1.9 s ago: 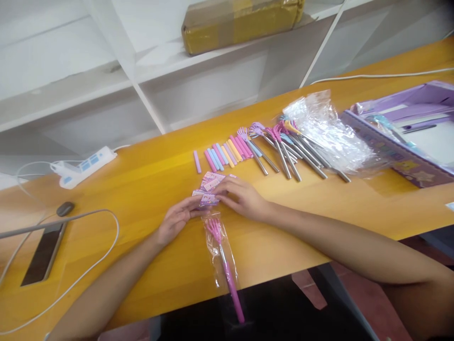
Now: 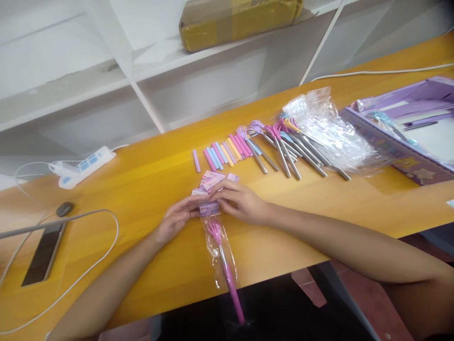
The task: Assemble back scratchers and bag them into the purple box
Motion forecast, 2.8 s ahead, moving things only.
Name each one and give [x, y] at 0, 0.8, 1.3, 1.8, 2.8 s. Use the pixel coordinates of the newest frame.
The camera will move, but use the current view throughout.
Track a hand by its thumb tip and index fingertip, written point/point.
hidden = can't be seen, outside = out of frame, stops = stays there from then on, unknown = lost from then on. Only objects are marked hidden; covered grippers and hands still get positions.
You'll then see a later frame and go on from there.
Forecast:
small pink and purple label card: [209, 208] [206, 213] [205, 215] stops
left hand: [189, 212]/[205, 197] [197, 213]/[205, 203] [202, 213]/[206, 208] stops
right hand: [221, 201]/[210, 203] [220, 212]/[209, 213] [220, 219]/[211, 222] [222, 222]/[212, 226] [225, 221]/[218, 225]

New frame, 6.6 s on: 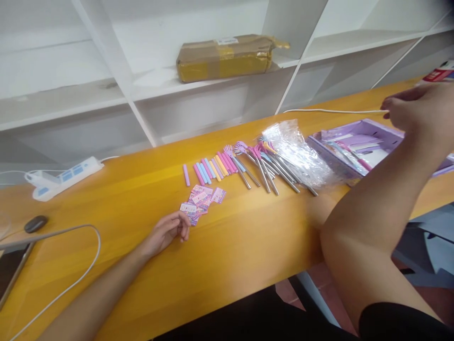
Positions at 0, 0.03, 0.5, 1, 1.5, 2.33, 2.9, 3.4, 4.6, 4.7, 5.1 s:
purple-claw telescopic metal back scratcher: [253, 160] [253, 160] [253, 160] [253, 160] [250, 159] [246, 157] [197, 173] [198, 228] [223, 203] stops
purple handle sleeve: [187, 174] [187, 174] [187, 174] [187, 174] [187, 174] [187, 174] [183, 176] [179, 224] [195, 226] stops
left hand: [179, 220]/[188, 226] [179, 220]/[188, 226] [180, 220]/[188, 227] [180, 220]/[188, 227] [181, 221]/[189, 227] [183, 224]/[191, 231] [179, 221]/[187, 228] [191, 234]/[194, 229] [192, 229]/[199, 232] stops
right hand: [381, 102]/[386, 103] [380, 98]/[385, 99] [292, 135]/[291, 135] unknown

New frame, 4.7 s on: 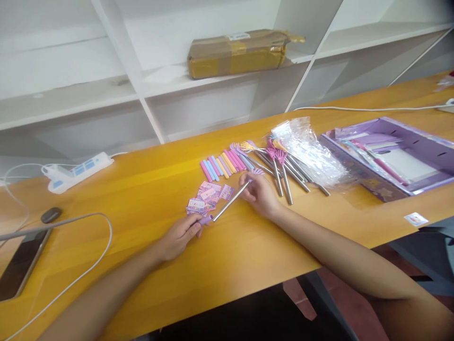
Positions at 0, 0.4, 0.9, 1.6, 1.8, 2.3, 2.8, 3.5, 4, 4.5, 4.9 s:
purple-claw telescopic metal back scratcher: [235, 198] [233, 196] [235, 194] [232, 199] [232, 199] [228, 201] [222, 206] [218, 214] [211, 220] [222, 209] [225, 211]
purple handle sleeve: [203, 222] [203, 220] [202, 216] [202, 220] [201, 220] [198, 221] [192, 225] [192, 227] [193, 233] [201, 224] [200, 224]
left hand: [201, 224]/[207, 227] [199, 222]/[205, 227] [199, 220]/[206, 218] [200, 223]/[207, 220] [200, 222]/[207, 219] [200, 221]/[205, 224] [201, 222]/[202, 220] [202, 225]/[201, 223] [206, 233]/[202, 232] [205, 225]/[210, 228] [205, 225]/[212, 221]
right hand: [247, 173]/[242, 183] [250, 169]/[244, 183] [257, 171]/[245, 185] [252, 175]/[240, 190] [252, 177]/[238, 191] [248, 182]/[234, 195] [241, 188]/[228, 202] [233, 202]/[217, 216] [221, 207]/[210, 222] [245, 182]/[230, 203] [242, 180]/[241, 188]

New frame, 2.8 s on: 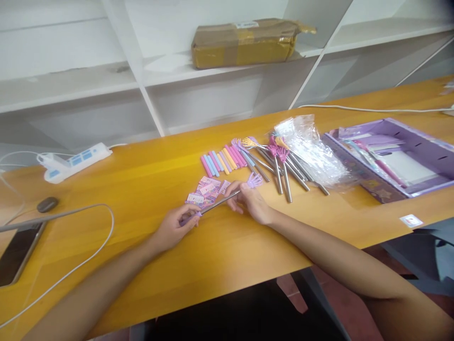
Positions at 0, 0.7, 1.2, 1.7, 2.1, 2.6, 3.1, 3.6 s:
purple-claw telescopic metal back scratcher: [222, 201] [217, 209] [210, 214] [222, 204] [224, 206] [223, 212] [221, 220] [217, 227]
purple handle sleeve: [190, 219] [190, 221] [191, 227] [199, 218] [198, 218] [197, 222] [195, 228] [197, 231]
left hand: [199, 216]/[200, 214] [200, 219]/[200, 217] [204, 227]/[200, 227] [204, 220]/[208, 222] [203, 220]/[210, 215] [204, 222]/[208, 223] [204, 227]/[207, 229] [205, 231]/[206, 236]
right hand: [242, 184]/[227, 198] [232, 198]/[216, 211] [221, 202]/[208, 217] [246, 177]/[229, 199] [242, 176]/[241, 184] [232, 185]/[231, 193] [229, 194]/[227, 204] [222, 203]/[221, 213]

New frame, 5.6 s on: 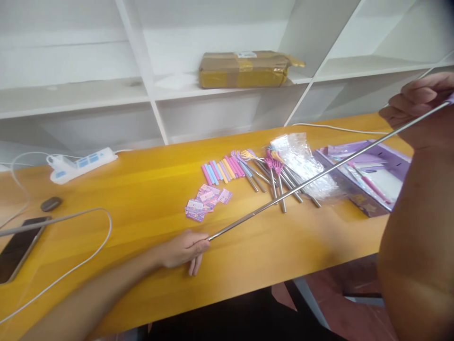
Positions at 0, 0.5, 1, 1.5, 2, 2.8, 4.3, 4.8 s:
purple-claw telescopic metal back scratcher: [326, 171] [322, 203] [286, 180] [224, 219] [211, 239] [211, 232] [307, 184] [310, 187]

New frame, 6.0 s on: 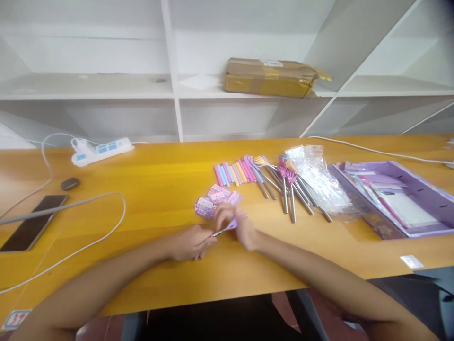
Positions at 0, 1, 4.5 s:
purple-claw telescopic metal back scratcher: [221, 231] [219, 228] [341, 200]
left hand: [217, 240]/[203, 257] [218, 235]/[215, 246] [219, 242]/[208, 255]
right hand: [245, 204]/[223, 229] [231, 205]/[221, 225] outside

